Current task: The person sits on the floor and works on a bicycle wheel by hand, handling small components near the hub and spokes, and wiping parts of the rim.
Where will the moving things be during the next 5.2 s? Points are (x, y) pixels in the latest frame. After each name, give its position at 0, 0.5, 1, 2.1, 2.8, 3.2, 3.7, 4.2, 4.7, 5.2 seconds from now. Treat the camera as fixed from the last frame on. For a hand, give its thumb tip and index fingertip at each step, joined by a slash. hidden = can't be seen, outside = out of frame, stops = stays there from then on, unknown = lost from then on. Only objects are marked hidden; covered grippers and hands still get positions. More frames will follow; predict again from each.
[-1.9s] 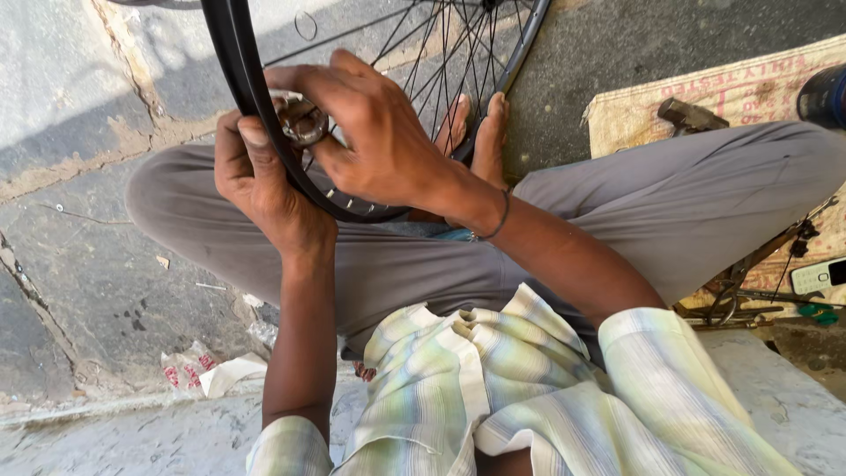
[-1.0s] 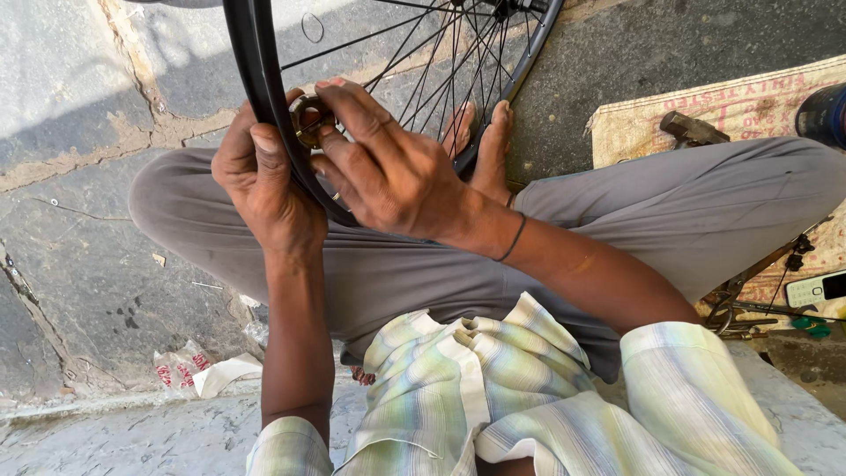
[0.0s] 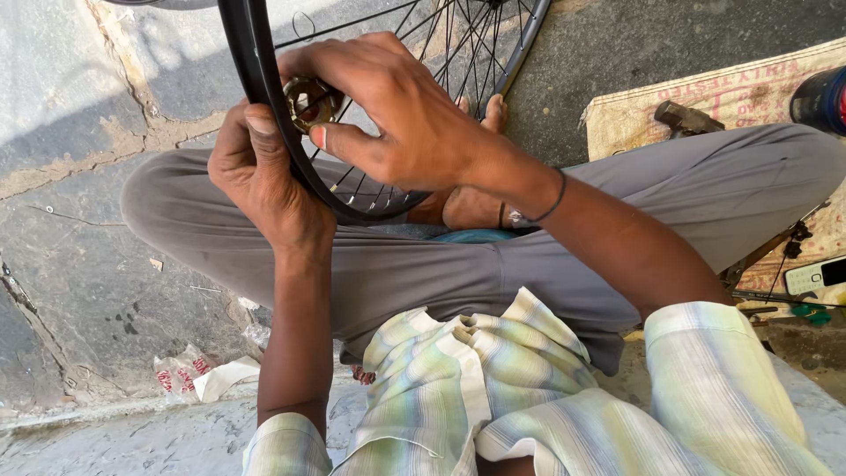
black spoked bicycle wheel: (397, 63) (402, 65) (387, 63) (400, 80) (398, 73) (415, 68) (380, 64) (380, 64) (386, 68) (393, 65)
round metal spoke wrench: (309, 104) (318, 109) (303, 110) (315, 124) (311, 111) (327, 105) (310, 117) (295, 125) (318, 123) (308, 121)
left hand: (259, 114)/(291, 109) (252, 94)/(284, 80) (251, 128)/(275, 129) (268, 137)/(298, 117) (269, 124)/(298, 98) (243, 98)/(294, 101) (252, 129)/(283, 146) (247, 131)/(276, 136) (258, 118)/(284, 123) (259, 120)/(289, 123)
right hand: (321, 135)/(290, 79) (313, 140)/(324, 109) (341, 152)/(289, 76) (322, 120)/(333, 102) (319, 142)/(333, 125) (323, 139)/(336, 106) (355, 158)/(326, 92) (297, 114)/(297, 112) (326, 129)/(331, 86) (336, 157)/(298, 91)

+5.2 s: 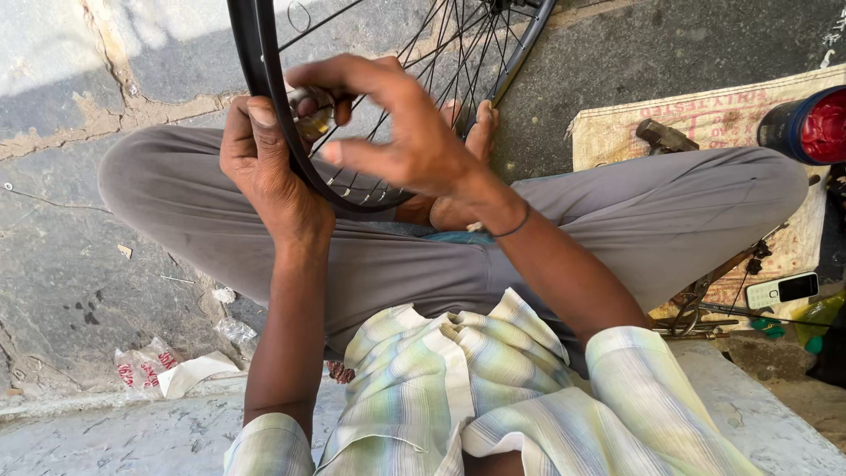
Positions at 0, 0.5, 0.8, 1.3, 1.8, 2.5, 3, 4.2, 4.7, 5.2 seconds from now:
black spoked bicycle wheel: (397, 63) (401, 62) (404, 67) (410, 58) (408, 63) (390, 66) (391, 66) (406, 51) (405, 61) (419, 49)
round metal spoke wrench: (309, 114) (317, 110) (314, 108) (326, 107) (326, 113) (268, 51) (264, 64) (276, 55) (298, 73) (303, 67)
left hand: (257, 109)/(285, 114) (267, 115)/(296, 113) (268, 115)/(300, 87) (281, 104)/(311, 86) (273, 107)/(307, 100) (210, 60)/(241, 69) (200, 69)/(235, 76) (229, 67)/(257, 63) (247, 67)/(276, 49) (247, 47)/(276, 53)
right hand: (335, 152)/(302, 82) (323, 126)/(338, 93) (310, 126)/(329, 105) (329, 98)/(337, 93) (322, 148)/(333, 115) (301, 90)/(265, 27) (266, 74)/(267, 12) (280, 66)/(289, 31) (301, 72)/(311, 55) (294, 81)/(316, 40)

